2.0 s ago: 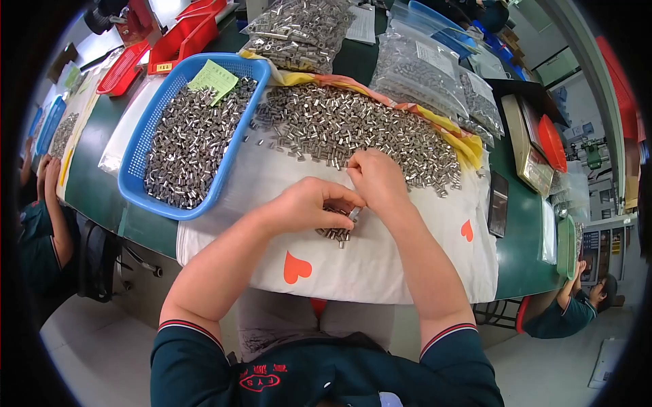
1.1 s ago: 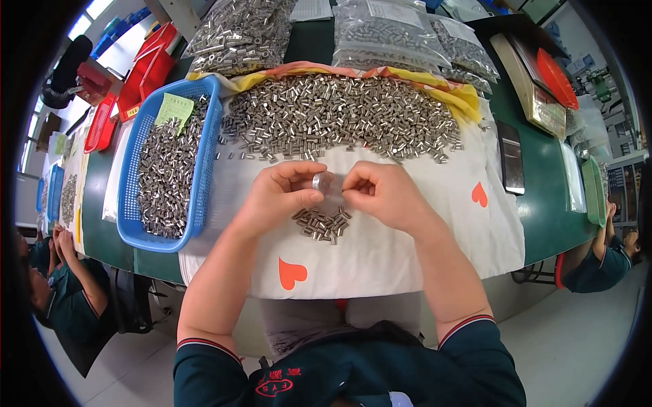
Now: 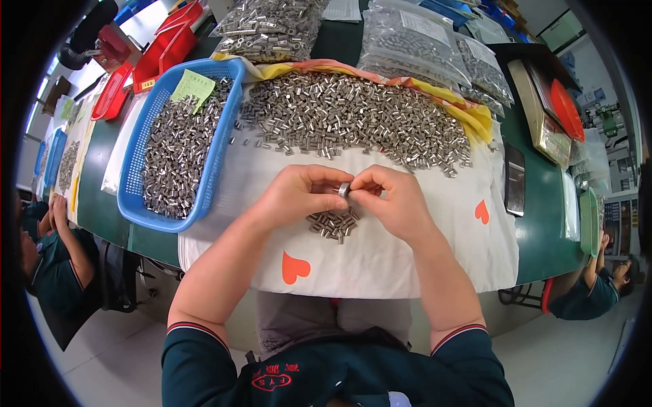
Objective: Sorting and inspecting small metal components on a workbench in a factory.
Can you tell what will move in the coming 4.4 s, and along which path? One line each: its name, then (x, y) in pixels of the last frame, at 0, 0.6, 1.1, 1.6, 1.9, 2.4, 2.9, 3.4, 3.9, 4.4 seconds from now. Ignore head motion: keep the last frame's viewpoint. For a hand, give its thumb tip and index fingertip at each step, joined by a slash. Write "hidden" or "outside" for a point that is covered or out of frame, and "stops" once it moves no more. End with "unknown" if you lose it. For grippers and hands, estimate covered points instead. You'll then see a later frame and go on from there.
silver ring gauge: (344, 190) (351, 200) (338, 170) (343, 181) (354, 215) (352, 199) (343, 174) (343, 179) (351, 219) (345, 174)
left hand: (341, 201)/(348, 178) (347, 216)/(355, 194) (337, 181)/(340, 157) (344, 194)/(348, 170) (349, 231)/(359, 205) (350, 215)/(359, 190) (341, 186)/(346, 162) (341, 190)/(345, 166) (344, 233)/(357, 209) (343, 192)/(350, 169)
right hand: (357, 193)/(358, 185) (372, 155)/(373, 154) (352, 175)/(350, 170) (357, 184)/(357, 176) (349, 157)/(346, 150) (358, 157)/(356, 153) (355, 181)/(352, 174) (356, 184)/(357, 178) (330, 160)/(333, 154) (362, 165)/(359, 160)

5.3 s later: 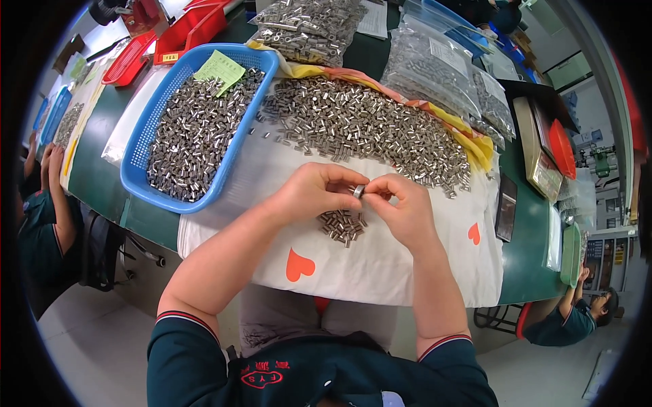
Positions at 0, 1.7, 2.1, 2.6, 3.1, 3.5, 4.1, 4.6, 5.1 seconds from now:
silver ring gauge: (360, 192) (365, 210) (361, 190) (359, 184) (358, 190) (359, 214) (356, 184) (358, 192) (363, 199)
small metal sleeve: hidden hidden hidden hidden hidden (381, 164) (361, 185) (363, 195) hidden
left hand: (357, 201)/(362, 181) (357, 224)/(366, 201) (359, 206)/(367, 187) (356, 197)/(362, 177) (354, 200)/(362, 179) (355, 227)/(366, 205) (353, 195)/(360, 173) (356, 202)/(361, 182) (356, 215)/(365, 190)
right hand: (369, 198)/(370, 186) (377, 182)/(379, 176) (376, 171)/(377, 169) (368, 193)/(370, 188) (366, 198)/(369, 192) (387, 173)/(389, 167) (369, 192)/(368, 186) (368, 200)/(370, 192) (380, 164)/(385, 162)

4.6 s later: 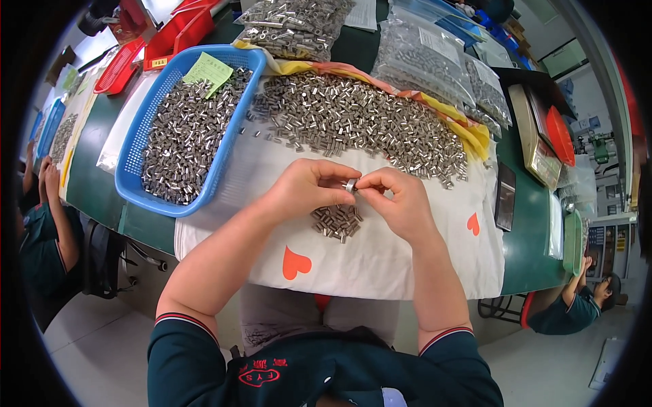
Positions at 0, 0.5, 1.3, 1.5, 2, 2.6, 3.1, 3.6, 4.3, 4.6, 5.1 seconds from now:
left hand: (350, 197)/(355, 176) (351, 209)/(359, 184) (347, 194)/(354, 171) (349, 196)/(353, 174) (350, 193)/(355, 170) (352, 211)/(359, 187) (349, 191)/(355, 170) (352, 198)/(357, 176) (351, 195)/(357, 173) stops
right hand: (362, 193)/(363, 186) (374, 157)/(379, 155) (362, 188)/(362, 181) (362, 190)/(363, 184) (363, 187)/(366, 180) (375, 160)/(376, 159) (363, 186)/(363, 182) (362, 192)/(365, 186) (371, 167)/(373, 166) (364, 187)/(364, 177) (363, 190)/(366, 182)

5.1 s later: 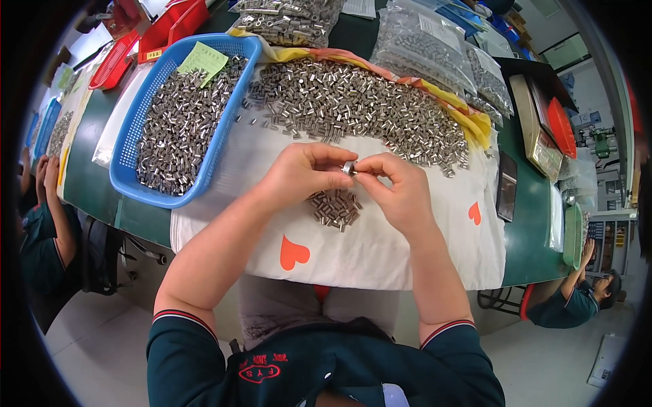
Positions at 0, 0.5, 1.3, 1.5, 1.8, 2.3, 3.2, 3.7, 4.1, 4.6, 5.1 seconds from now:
silver ring gauge: (348, 168) (354, 196) (349, 165) (347, 166) (353, 178) (350, 168) (348, 169) (342, 189) (340, 201) (337, 201) (340, 169)
left hand: (350, 180)/(353, 159) (352, 211)/(360, 187) (347, 176)/(352, 155) (347, 178)/(349, 158) (352, 192)/(359, 170) (350, 180)/(357, 159) (343, 182)/(348, 157) (340, 200)/(347, 176) (336, 214)/(347, 190) (333, 213)/(341, 191) (338, 178)/(344, 156)
right hand: (363, 177)/(366, 169) (374, 138)/(375, 133) (363, 173)/(362, 167) (359, 173)/(361, 169) (369, 177)/(369, 169) (381, 152)/(382, 149) (360, 176)/(361, 170) (357, 190)/(362, 181) (374, 154)/(372, 150) (362, 157)/(363, 156) (360, 172)/(357, 166)

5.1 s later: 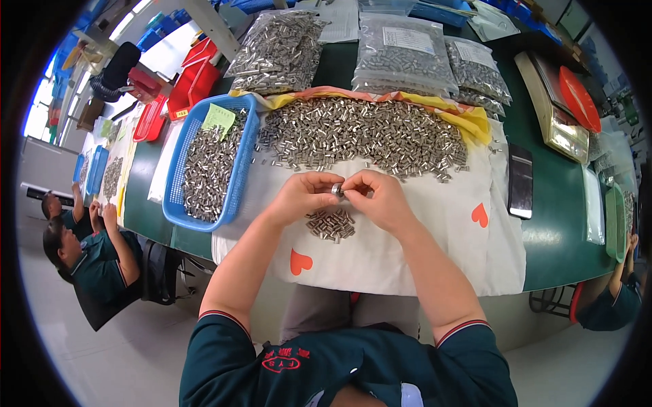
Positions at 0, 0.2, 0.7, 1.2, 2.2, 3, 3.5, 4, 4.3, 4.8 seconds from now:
silver ring gauge: (337, 190) (340, 190) (344, 190) (346, 197) (347, 186) (342, 176) (347, 185) (346, 188) (345, 191) (352, 209)
left hand: (334, 198)/(341, 179) (336, 198)/(344, 179) (342, 199)/(349, 181) (343, 206)/(351, 188) (344, 195)/(349, 176) (339, 184)/(343, 165) (343, 194)/(348, 175) (345, 197)/(348, 180) (344, 200)/(348, 181) (350, 220)/(357, 200)
right hand: (349, 191)/(347, 187) (351, 195)/(350, 190) (353, 195)/(351, 190) (355, 202)/(357, 194) (355, 188)/(353, 182) (356, 194)/(354, 186) (355, 191)/(353, 185) (354, 193)/(353, 187) (355, 196)/(353, 188) (376, 168)/(378, 164)

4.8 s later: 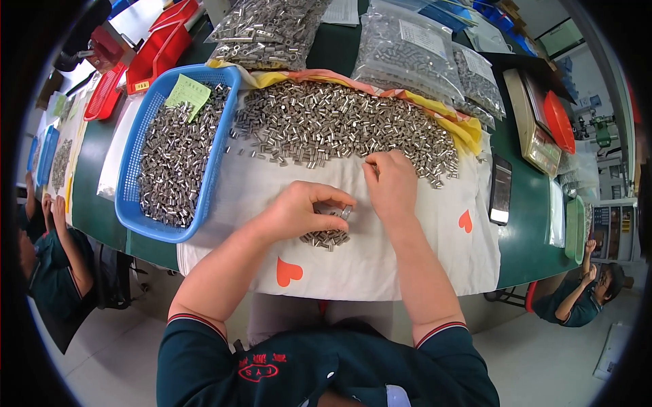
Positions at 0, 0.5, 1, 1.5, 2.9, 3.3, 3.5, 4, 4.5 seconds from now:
silver ring gauge: (346, 213) (338, 184) stops
small metal sleeve: hidden (357, 177) (351, 185) (344, 194) hidden hidden hidden hidden hidden
left hand: (344, 225)/(350, 202) (336, 196)/(341, 174) (338, 200)/(341, 179) (338, 201)/(343, 179) (337, 193)/(342, 171) (338, 196)/(341, 177) stops
right hand: (368, 167)/(370, 162) (362, 183)/(361, 179) (350, 194)/(350, 189) (351, 196)/(350, 190) (356, 185)/(356, 181) (351, 193)/(351, 187) stops

